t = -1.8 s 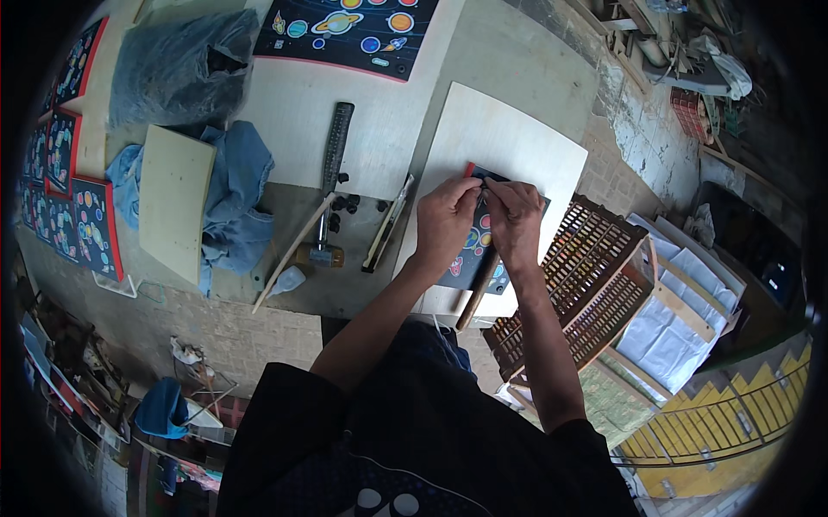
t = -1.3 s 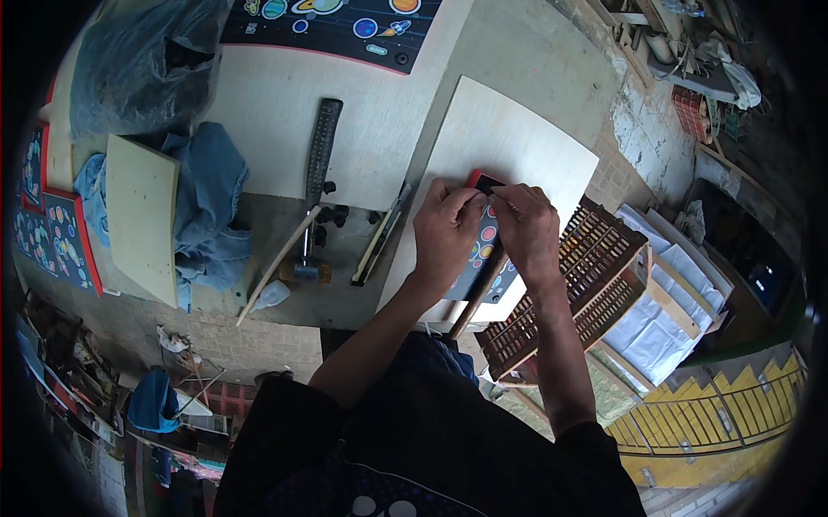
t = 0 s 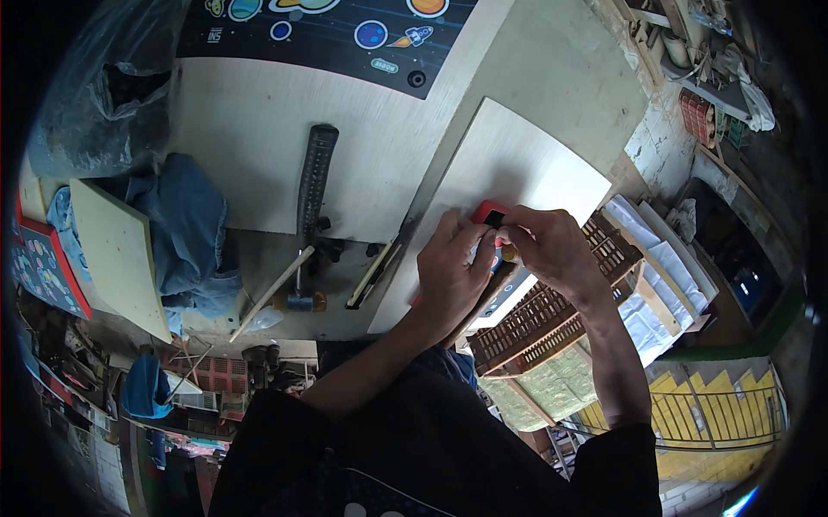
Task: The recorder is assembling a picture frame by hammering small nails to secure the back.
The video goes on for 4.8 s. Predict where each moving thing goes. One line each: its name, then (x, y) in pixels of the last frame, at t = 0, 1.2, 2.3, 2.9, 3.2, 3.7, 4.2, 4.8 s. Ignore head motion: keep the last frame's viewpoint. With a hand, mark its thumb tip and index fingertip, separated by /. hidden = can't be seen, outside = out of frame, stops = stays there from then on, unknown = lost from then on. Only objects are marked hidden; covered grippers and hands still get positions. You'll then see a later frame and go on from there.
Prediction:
left hand: (492, 233)/(489, 229) (493, 238)/(489, 233) (482, 231)/(481, 229) (485, 225)/(482, 224) (487, 226)/(484, 228) (479, 230)/(480, 230) (475, 207)/(469, 203) (439, 267)/(437, 248)
right hand: (510, 227)/(507, 228) (509, 235)/(510, 238) (501, 229)/(505, 231) (504, 225)/(510, 233) (503, 223)/(510, 234) (499, 228)/(502, 239) (497, 214)/(497, 218) (464, 315)/(505, 289)

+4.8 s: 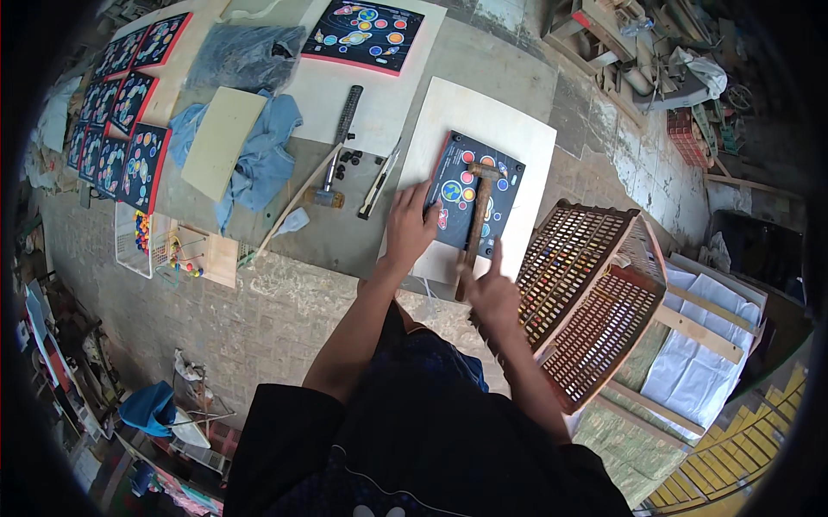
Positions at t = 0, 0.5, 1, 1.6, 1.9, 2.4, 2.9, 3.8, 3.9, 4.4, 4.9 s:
wooden-handled hammer: (477, 217) (470, 214) (500, 182) (478, 181) (493, 181) (515, 197) (508, 263) (477, 249) stops
red-edged solar system board: (474, 195) (474, 195) (474, 195) (474, 195) (474, 195) (474, 195) (474, 195) (463, 165) (460, 159) (418, 89) (465, 76)
left hand: (433, 202)/(429, 181) (436, 206)/(434, 183) (437, 204)/(433, 183) (438, 205)/(435, 185) (438, 204)/(435, 182) (436, 202)/(435, 181) (429, 200)/(431, 179) (418, 176)/(425, 147) (416, 169)/(426, 140) (356, 127)/(355, 98) (263, 227)/(266, 207)
right hand: (468, 265)/(503, 239) (443, 251)/(455, 246) (478, 226)/(490, 214) (483, 222)/(494, 209) (485, 221)/(498, 207) (506, 232)/(507, 227) (485, 291)/(501, 279) (484, 209)/(489, 201) (481, 200)/(486, 192) (455, 142)/(456, 133) (492, 111)/(494, 101)

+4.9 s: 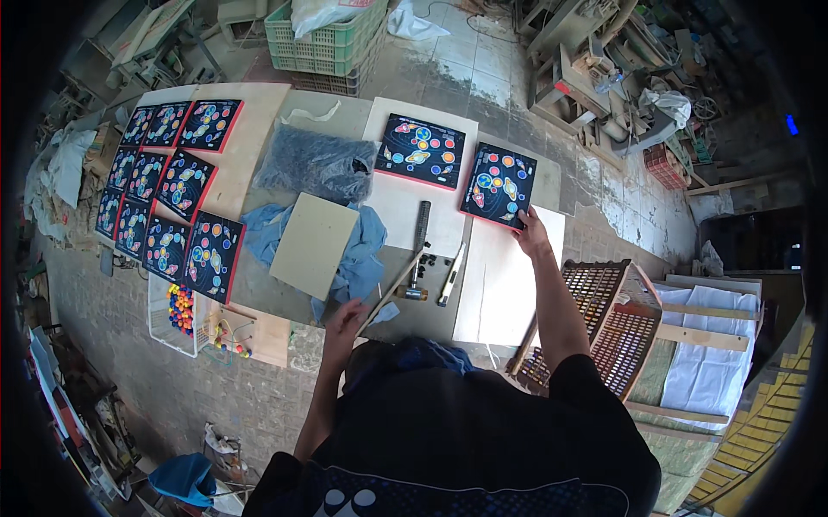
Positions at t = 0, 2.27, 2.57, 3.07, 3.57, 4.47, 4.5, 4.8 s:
wooden-handled hammer: (529, 333) (529, 333) (529, 333) (529, 333) (529, 333) (533, 285) (535, 280) (538, 265)
red-edged solar system board: (213, 257) (213, 257) (209, 256) (203, 258) (348, 289) (498, 320) (498, 320) (496, 311)
utility knife: (452, 275) (452, 275) (452, 275) (452, 275) (452, 275) (543, 287) (545, 280) (571, 291)
left hand: (362, 318)/(361, 301) (229, 293)/(237, 287) (234, 285)/(239, 289) (219, 287)/(224, 285) (297, 325)/(305, 321) (445, 331)/(443, 326) (447, 329)/(444, 324) (455, 331)/(450, 328)
right hand: (519, 210)/(518, 200) (468, 337)/(485, 329) (466, 332)/(480, 319) (447, 309)/(456, 294) (455, 288)/(465, 285) (519, 290)/(526, 291) (525, 282)/(532, 283) (557, 284)/(552, 291)

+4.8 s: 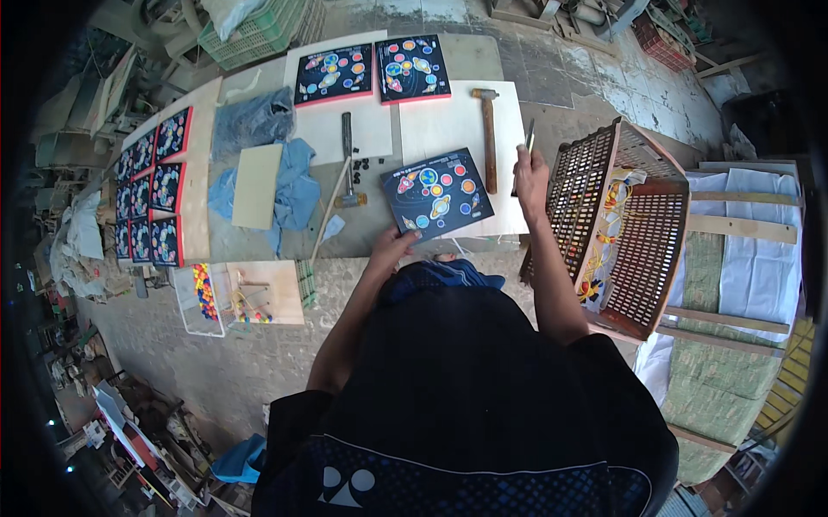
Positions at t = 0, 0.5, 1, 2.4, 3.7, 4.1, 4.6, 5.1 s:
utility knife: (527, 150) (506, 232) (496, 230) (420, 247) (424, 249) hidden hidden hidden
left hand: (418, 234)/(417, 234) (412, 241)/(388, 212) (411, 245)/(390, 212) (414, 249)/(397, 213) (420, 251)/(398, 212) stops
right hand: (518, 151)/(519, 163) (506, 236)/(506, 227) (499, 239)/(496, 219) (432, 264)/(431, 246) (435, 256)/(438, 253) (452, 257)/(442, 243) (450, 251)/(436, 237) (448, 251)/(441, 239)

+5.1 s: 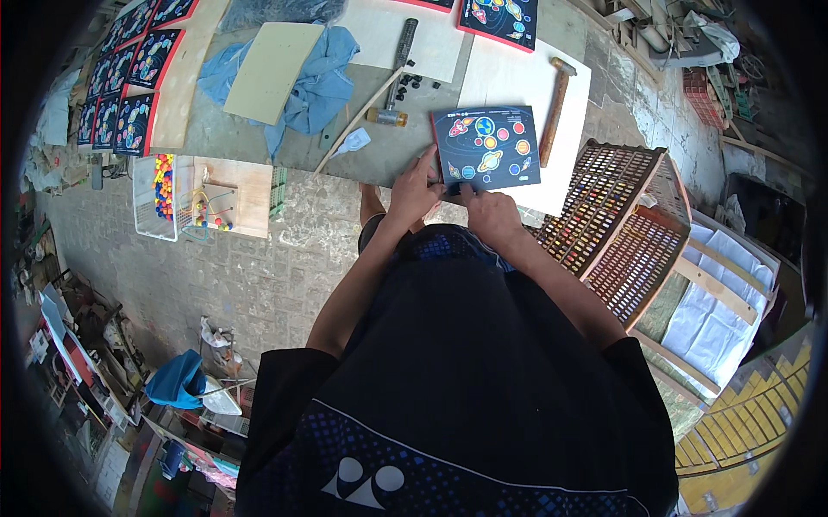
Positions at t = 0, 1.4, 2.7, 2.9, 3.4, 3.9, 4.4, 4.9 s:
utility knife: hidden (533, 212) (536, 213) (528, 218) (541, 197) hidden hidden hidden
left hand: (442, 191)/(432, 147) (429, 188)/(416, 141) stops
right hand: (473, 206)/(468, 191) (532, 197)/(526, 184) (529, 192)/(525, 202) (525, 194)/(520, 201) (543, 202)/(540, 188) (543, 196)/(538, 186) (542, 188)/(539, 186) (549, 190)/(542, 182)

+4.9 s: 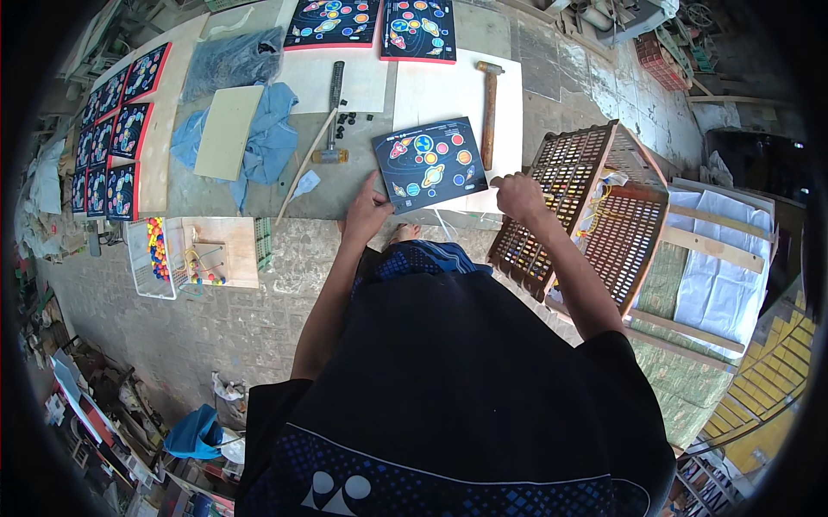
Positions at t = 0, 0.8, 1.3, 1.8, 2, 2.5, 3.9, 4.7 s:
utility knife: hidden (468, 147) (489, 167) (484, 163) (485, 163) (487, 169) (487, 154) (488, 152)
right hand: (503, 190)/(495, 184) (466, 152)/(467, 126) (476, 140)/(475, 146) (474, 142)/(471, 140) (475, 141)/(471, 145) (469, 143)/(473, 151) (487, 138)/(482, 128) (490, 138)/(481, 130)

